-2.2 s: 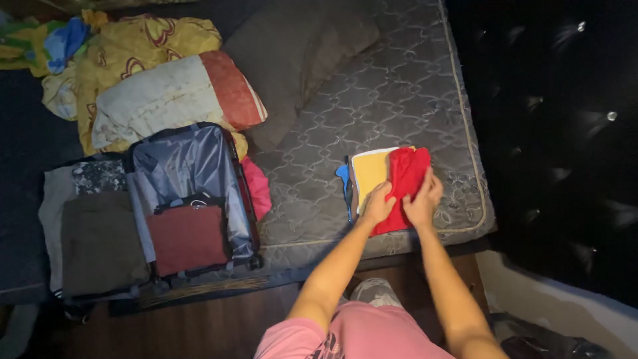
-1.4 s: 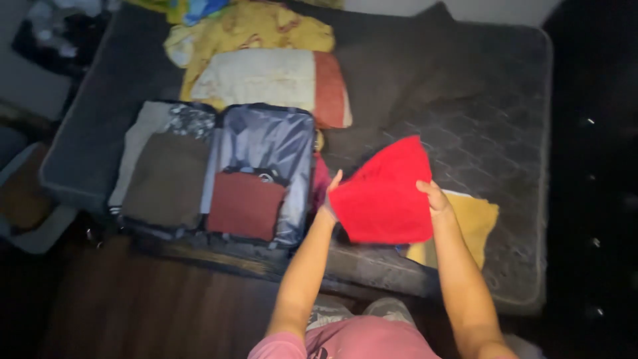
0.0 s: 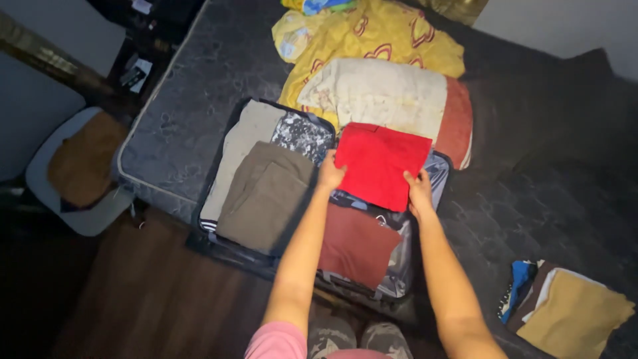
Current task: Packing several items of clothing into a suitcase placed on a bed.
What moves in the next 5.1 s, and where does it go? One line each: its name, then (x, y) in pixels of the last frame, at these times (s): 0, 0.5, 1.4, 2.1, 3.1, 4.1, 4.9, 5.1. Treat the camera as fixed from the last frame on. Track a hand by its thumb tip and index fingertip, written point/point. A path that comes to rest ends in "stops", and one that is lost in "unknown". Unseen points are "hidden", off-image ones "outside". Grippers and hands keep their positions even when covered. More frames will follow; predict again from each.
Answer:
folded red garment: (382, 165) (377, 150) (370, 147) (371, 145) (406, 125) stops
folded yellow garment: (576, 315) (576, 315) (576, 315) (576, 315) (576, 315) (520, 269) (438, 216) (401, 189)
left hand: (347, 165)/(342, 153) (338, 165)/(334, 147) (363, 160)/(355, 121) (361, 158)/(352, 131) (479, 260)/(476, 234) (500, 252)/(509, 244) (408, 199)/(412, 182) (378, 173)/(379, 155)
right hand: (404, 173)/(409, 165) (396, 169)/(412, 161) (355, 170)/(376, 139) (361, 168)/(379, 143) (501, 277)/(532, 276) (540, 265)/(546, 262) (453, 220)/(451, 204) (418, 191)/(416, 180)

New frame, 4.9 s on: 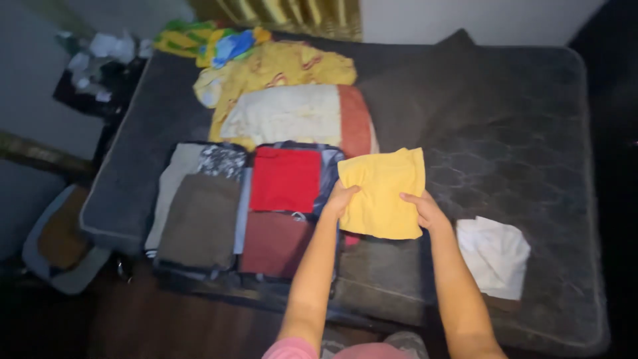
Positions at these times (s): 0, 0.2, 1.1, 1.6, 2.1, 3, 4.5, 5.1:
folded yellow garment: (382, 193) (341, 178) (299, 132) (291, 121) (290, 121) (325, 87) stops
folded white garment: (492, 256) (492, 256) (492, 256) (492, 256) (492, 256) (492, 256) (443, 165) (343, 146)
left hand: (360, 188)/(361, 173) (329, 173)/(326, 157) (284, 151)/(281, 140) (309, 152)/(292, 128) (309, 159)/(290, 136) (330, 178)/(309, 160) (400, 166)/(422, 180) (338, 162)/(328, 151)
right hand: (400, 195)/(397, 182) (365, 179)/(363, 170) (334, 157)/(342, 150) (299, 173)/(313, 142) (302, 174)/(317, 142) (358, 204)/(366, 181) (457, 193)/(445, 163) (368, 165)/(363, 150)

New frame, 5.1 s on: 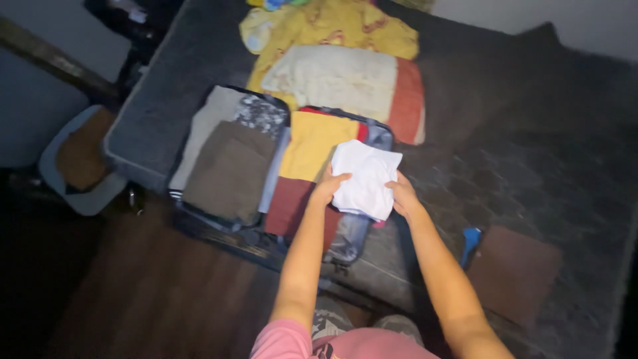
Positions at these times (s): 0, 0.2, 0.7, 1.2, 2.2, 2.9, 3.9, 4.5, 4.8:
folded white garment: (365, 179) (344, 149) (327, 124) (311, 112) (318, 98) stops
folded brown shirt with logo: (513, 273) (513, 273) (513, 273) (513, 273) (513, 273) (513, 273) (513, 273) (499, 205) (519, 229)
left hand: (352, 175)/(343, 160) (334, 148)/(322, 134) (309, 151)/(299, 138) (325, 150)/(315, 125) (318, 185)/(306, 166) (404, 186)/(392, 164) (419, 199)/(418, 209) (442, 209)/(440, 212) (437, 220)/(432, 214)
right hand: (384, 184)/(380, 165) (370, 163)/(367, 141) (363, 152)/(369, 140) (322, 146)/(331, 124) (319, 190)/(327, 165) (412, 204)/(439, 187) (436, 217)/(470, 207) (459, 234)/(462, 215) (493, 251)/(493, 233)

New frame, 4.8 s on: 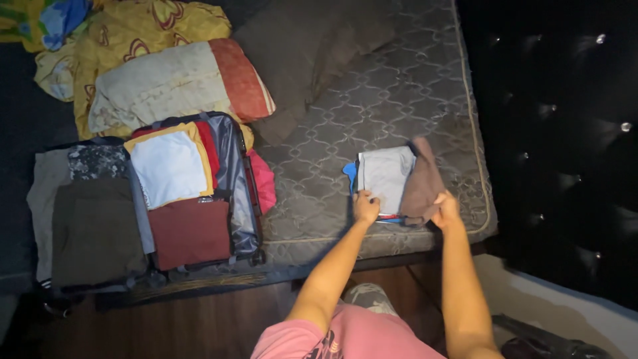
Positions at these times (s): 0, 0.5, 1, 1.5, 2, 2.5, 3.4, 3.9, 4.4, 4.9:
folded brown shirt with logo: (423, 185) (356, 211) (244, 234) (208, 214) (204, 214) (171, 214) (159, 188) (173, 182) (185, 178) (185, 178)
left hand: (378, 196)/(373, 192) (339, 194)/(340, 185) (252, 220)/(247, 212) (238, 235)/(220, 229) (233, 240)/(222, 235) (248, 250)/(231, 207) (248, 204)/(216, 185) (249, 199)/(218, 177) (258, 217)/(226, 194) (265, 225)/(229, 198)
right hand: (436, 198)/(429, 181) (404, 200)/(388, 189) (293, 195)/(290, 188) (270, 217)/(274, 203) (277, 212)/(282, 200) (264, 241)/(240, 200) (246, 215)/(231, 182) (251, 213)/(236, 179) (275, 227)/(260, 189) (289, 221)/(266, 189)

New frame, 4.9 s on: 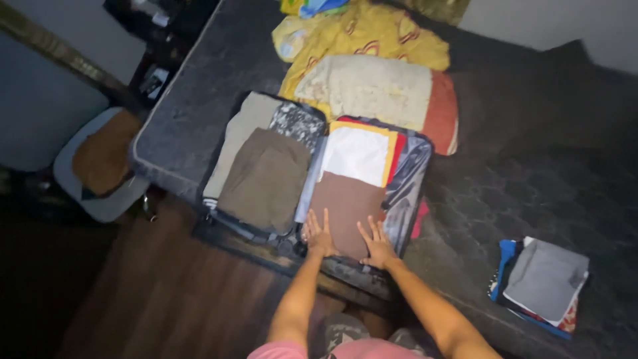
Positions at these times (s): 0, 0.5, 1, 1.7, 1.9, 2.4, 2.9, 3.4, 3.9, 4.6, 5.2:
folded light gray garment: (546, 279) (546, 279) (546, 279) (482, 247) (471, 256) (485, 253) (470, 257) (451, 252) (423, 242) (395, 138) (393, 128)
left hand: (340, 254)/(322, 209) (412, 242)/(400, 216) (448, 248)/(442, 236) (443, 240)/(438, 238) (445, 245)/(439, 238) (436, 249)/(434, 249) (440, 240)/(448, 250) (437, 240)/(446, 245) (412, 229)/(406, 217) (377, 152)/(370, 134) (391, 147)/(378, 122)
right hand: (363, 264)/(361, 223) (408, 261)/(413, 248) (446, 254)/(487, 243) (469, 257)/(498, 239) (468, 270)/(486, 251) (456, 269)/(474, 253) (470, 270)/(464, 257) (467, 255)/(496, 256) (441, 230)/(435, 225) (403, 151)/(423, 133) (395, 147)/(412, 124)

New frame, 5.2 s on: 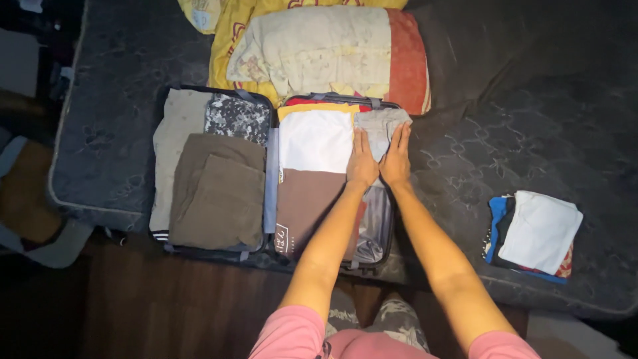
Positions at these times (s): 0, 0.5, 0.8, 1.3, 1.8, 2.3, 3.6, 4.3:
folded light gray garment: (381, 136) (379, 138) (423, 247) stops
small folded off-white garment: (540, 232) (540, 232) (540, 232) (540, 232) (540, 232) (439, 231) (427, 246) (403, 227)
left hand: (383, 155)/(360, 129) (371, 169)/(365, 141) (364, 183)/(360, 159) (401, 209)/(394, 191) (422, 229)/(417, 210) (416, 241)/(399, 218) (401, 208)/(391, 197) (383, 201)/(370, 189)
right hand: (387, 153)/(401, 123) (388, 148)/(395, 120) (386, 177)/(388, 157) (409, 222)/(411, 203) (438, 237)/(473, 223) (431, 240)/(438, 246) (423, 224)/(429, 203) (406, 210)/(419, 193)

